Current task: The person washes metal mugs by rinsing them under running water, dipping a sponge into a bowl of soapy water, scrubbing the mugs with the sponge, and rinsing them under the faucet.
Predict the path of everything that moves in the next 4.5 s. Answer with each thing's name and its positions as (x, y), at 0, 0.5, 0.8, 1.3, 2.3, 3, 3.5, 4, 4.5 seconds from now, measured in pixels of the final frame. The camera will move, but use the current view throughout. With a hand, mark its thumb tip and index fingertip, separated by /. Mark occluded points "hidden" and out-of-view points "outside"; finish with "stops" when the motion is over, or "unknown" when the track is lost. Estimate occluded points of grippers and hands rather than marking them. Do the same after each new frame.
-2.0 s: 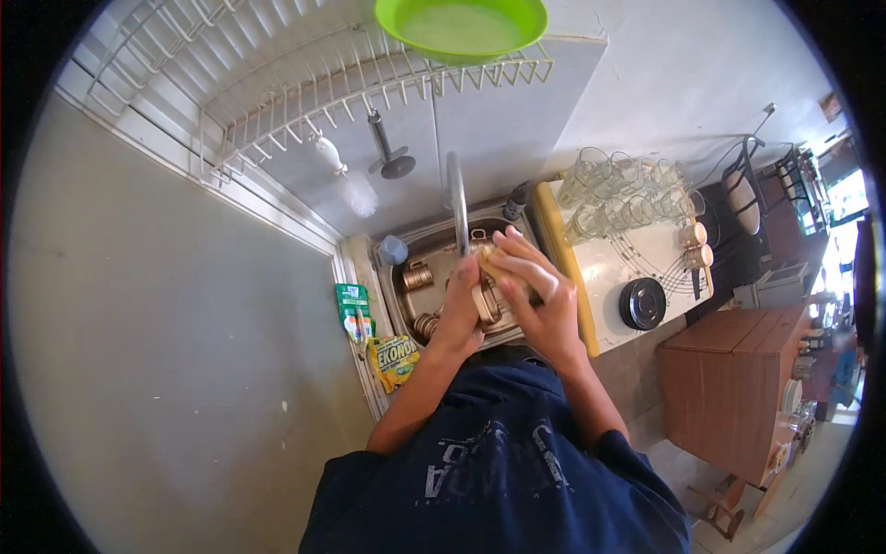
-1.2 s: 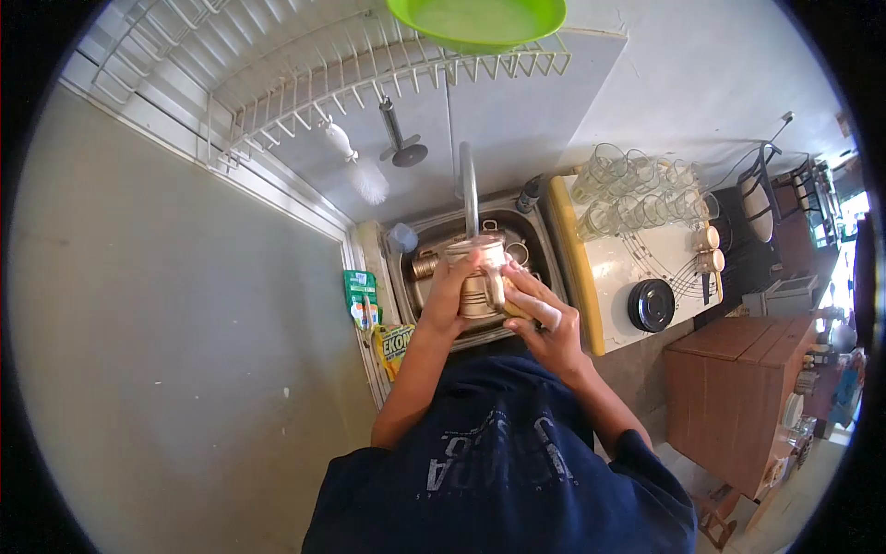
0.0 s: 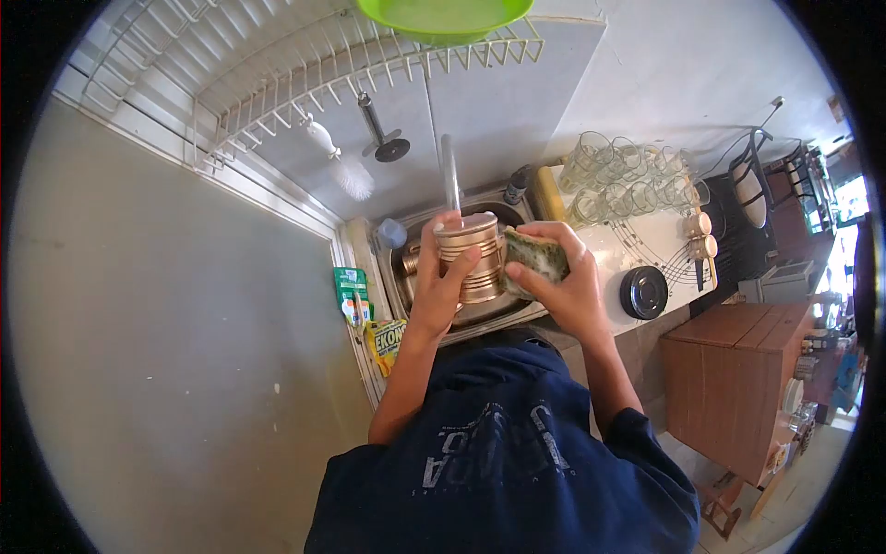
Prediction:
ribbed metal mug: (471, 258) (452, 258) (462, 253) (479, 251) (457, 277) (545, 252) (539, 224) (550, 217) (520, 198)
yellow and green sponge: (534, 258) (513, 252) (517, 246) (544, 238) (487, 284) (588, 213) (595, 202) (612, 198) (565, 217)
left hand: (471, 247)/(459, 212) (472, 250)/(432, 212) (482, 251)/(432, 213) (497, 262)/(453, 211) (505, 320)/(452, 240) (567, 255)/(538, 202) (549, 236)/(527, 206) (561, 246)/(538, 221) (525, 224)/(519, 217)
right hand: (515, 270)/(526, 234) (501, 252)/(547, 205) (512, 249)/(532, 217) (530, 220)/(523, 217) (480, 319)/(492, 237) (606, 241)/(585, 188) (600, 226)/(586, 175) (617, 219)/(584, 159) (549, 221)/(555, 172)

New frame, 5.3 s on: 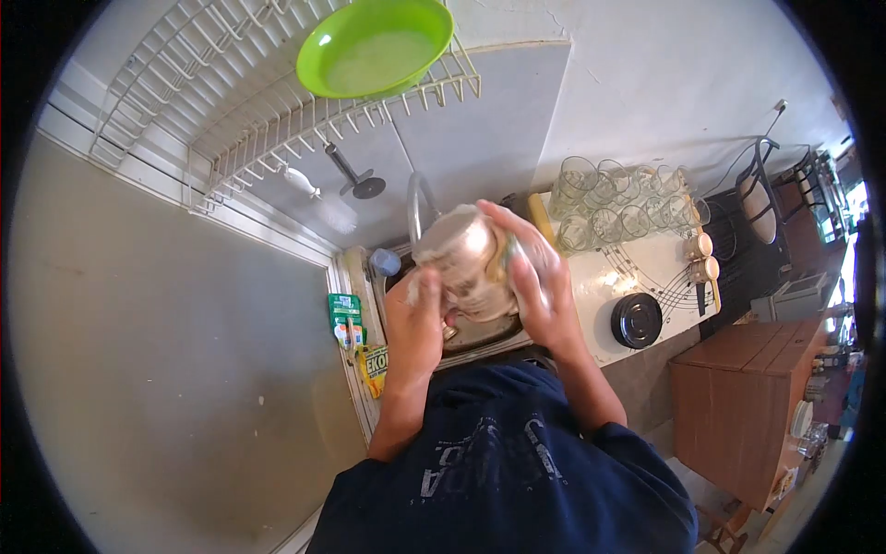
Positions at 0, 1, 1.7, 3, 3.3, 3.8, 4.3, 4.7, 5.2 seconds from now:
ribbed metal mug: (464, 263) (501, 262) (531, 265) (459, 289) (435, 290) (399, 248) (436, 252) (468, 270) (452, 252)
yellow and green sponge: (504, 258) (551, 243) (522, 312) (479, 327) (447, 286) (391, 293) (433, 288) (500, 241) (494, 264)
left hand: (424, 264)/(455, 268) (469, 266)/(482, 265) (521, 316)/(507, 285) (473, 314)/(452, 312) (460, 314)/(443, 298) (384, 275)/(392, 265) (411, 269)/(426, 257) (414, 272)/(431, 249) (415, 266)/(431, 250)
right hand: (508, 263)/(495, 219) (546, 256)/(527, 213) (525, 333)/(505, 295) (478, 331)/(466, 276) (459, 285)/(436, 242) (404, 298)/(402, 241) (448, 297)/(448, 253) (517, 218)/(479, 195) (506, 249)/(498, 206)

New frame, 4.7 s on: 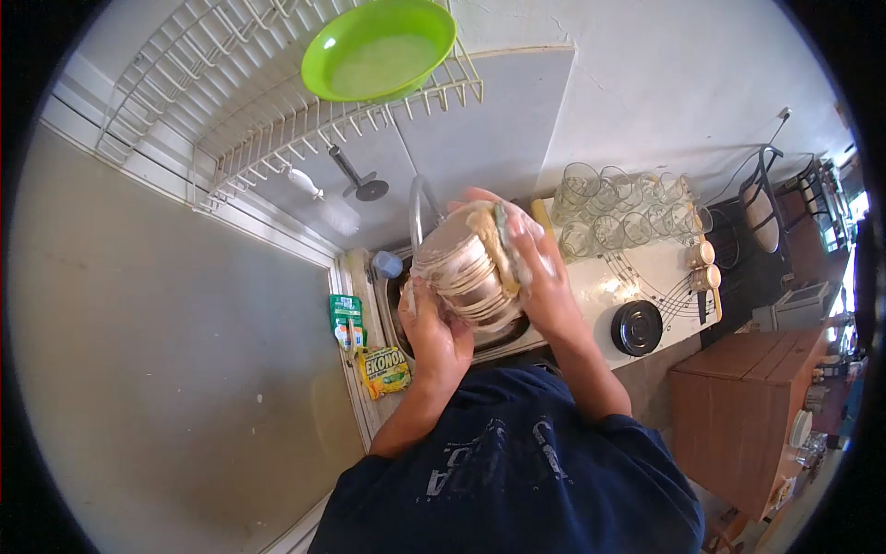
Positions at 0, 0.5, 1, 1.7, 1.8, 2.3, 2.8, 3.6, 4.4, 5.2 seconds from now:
ribbed metal mug: (467, 274) (452, 255) (449, 260) (407, 266) (414, 271) (414, 294) (440, 321) (444, 278) (412, 286) (384, 309)
yellow and green sponge: (498, 245) (491, 269) (489, 274) (446, 288) (452, 291) (405, 304) (424, 309) (495, 277) (455, 315) (492, 269)
left hand: (413, 274)/(431, 253) (414, 268)/(431, 254) (405, 269)/(418, 254) (364, 266)/(380, 253) (366, 270)/(383, 257) (377, 299)/(399, 291) (465, 334)/(450, 322) (389, 279)/(412, 259) (423, 310)/(418, 248) (385, 339)/(391, 270)
right hand: (515, 223)/(479, 199) (504, 254)/(496, 211) (485, 285)/(496, 220) (440, 294)/(451, 236) (452, 278)/(453, 230) (399, 312)/(403, 240) (420, 298)/(404, 252) (502, 275)/(485, 229) (439, 320)/(446, 254) (523, 232)/(472, 216)

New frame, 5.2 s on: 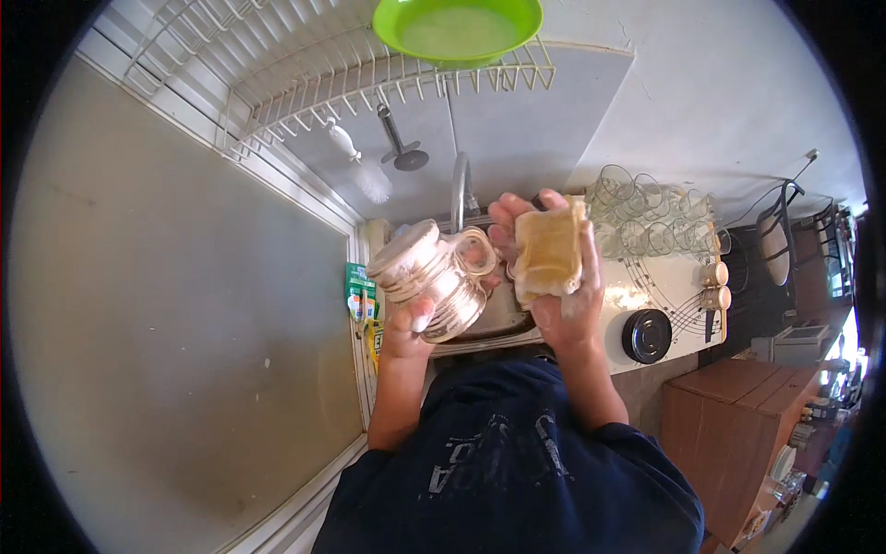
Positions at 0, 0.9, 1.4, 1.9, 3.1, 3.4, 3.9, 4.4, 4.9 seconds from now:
ribbed metal mug: (428, 281) (459, 283) (453, 294) (461, 294) (465, 301) hidden hidden hidden hidden
yellow and green sponge: (548, 253) (514, 243) (518, 251) (532, 237) (494, 293) (478, 304) (468, 306) (478, 337) (494, 318)
left hand: (428, 312)/(438, 241) (480, 313)/(464, 251) (473, 325)/(459, 261) (496, 325)/(473, 265) (510, 323)/(495, 279) (512, 318)/(501, 272) (529, 325)/(515, 270) (480, 298)/(474, 258) (524, 314)/(519, 273)
right hand: (585, 222)/(533, 198) (525, 225)/(496, 226) (528, 220)/(491, 236) (557, 211)/(512, 210) (471, 317)/(460, 246) (443, 333)/(427, 248) (437, 327)/(439, 245) (452, 349)/(435, 278) (461, 373)/(438, 263)

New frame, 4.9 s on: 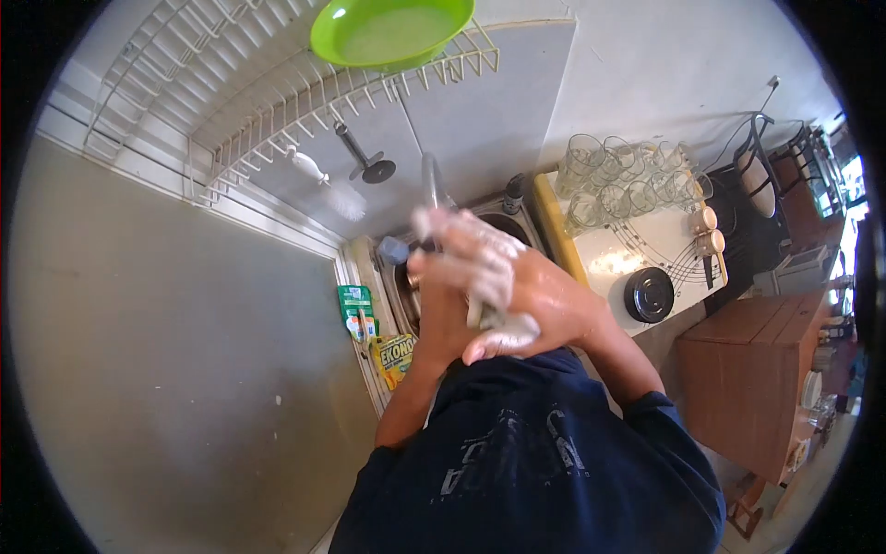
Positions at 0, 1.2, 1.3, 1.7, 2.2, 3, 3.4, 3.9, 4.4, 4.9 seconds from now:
ribbed metal mug: hidden (474, 280) (474, 279) (464, 282) (456, 300) (443, 311) (439, 305) (444, 298) (454, 281) (488, 292)
yellow and green sponge: (487, 307) (518, 297) (514, 294) (500, 337) (511, 337) (512, 365) (502, 360) (499, 347) (463, 345) (537, 269)
left hand: (518, 298)/(504, 257) (516, 303)/(493, 252) (521, 313)/(497, 252) (443, 270)/(481, 247) (427, 294)/(482, 257) (425, 332)/(464, 245) (429, 345)/(440, 242) (428, 341)/(447, 241) (410, 281)/(470, 230) (459, 321)/(465, 254)
right hand: (465, 369)/(419, 264) (506, 344)/(488, 288) (500, 336)/(482, 272) (490, 379)/(468, 331) (502, 393)/(467, 339) (510, 430)/(480, 384) (496, 429)/(473, 392) (490, 422)/(467, 375) (465, 396)/(441, 338) (497, 286)/(505, 250)

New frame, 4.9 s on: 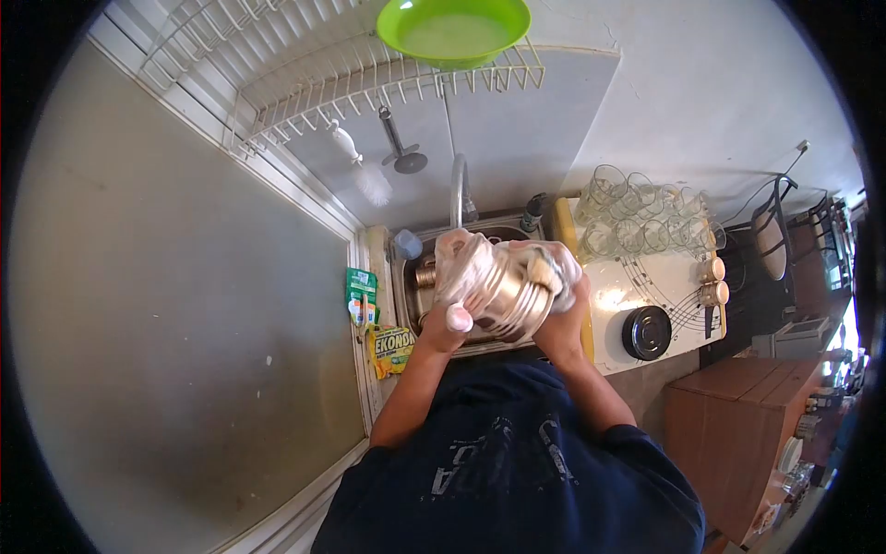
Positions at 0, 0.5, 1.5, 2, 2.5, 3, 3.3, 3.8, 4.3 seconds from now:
ribbed metal mug: (496, 288) (461, 268) (482, 309) (470, 323) (480, 292) (476, 283) (474, 301) (474, 289) (493, 288)
yellow and green sponge: (545, 273) (480, 295) (504, 300) (496, 322) (513, 278) (507, 269) (500, 272) (506, 286) (511, 279)
left hand: (465, 308)/(480, 251) (461, 260)/(472, 247) (472, 298)/(482, 290) (458, 307)/(471, 299) (459, 294)/(473, 283) (440, 271)/(465, 261) (456, 288)/(463, 270) (447, 268)/(474, 264) (472, 266)/(493, 273)
right hand: (505, 283)/(519, 249) (489, 294)/(464, 271) (496, 311)/(474, 298) (496, 329)/(469, 327) (503, 295)/(487, 279) (498, 281)/(494, 261) (491, 285)/(490, 265) (498, 288)/(503, 258) (505, 288)/(509, 278)

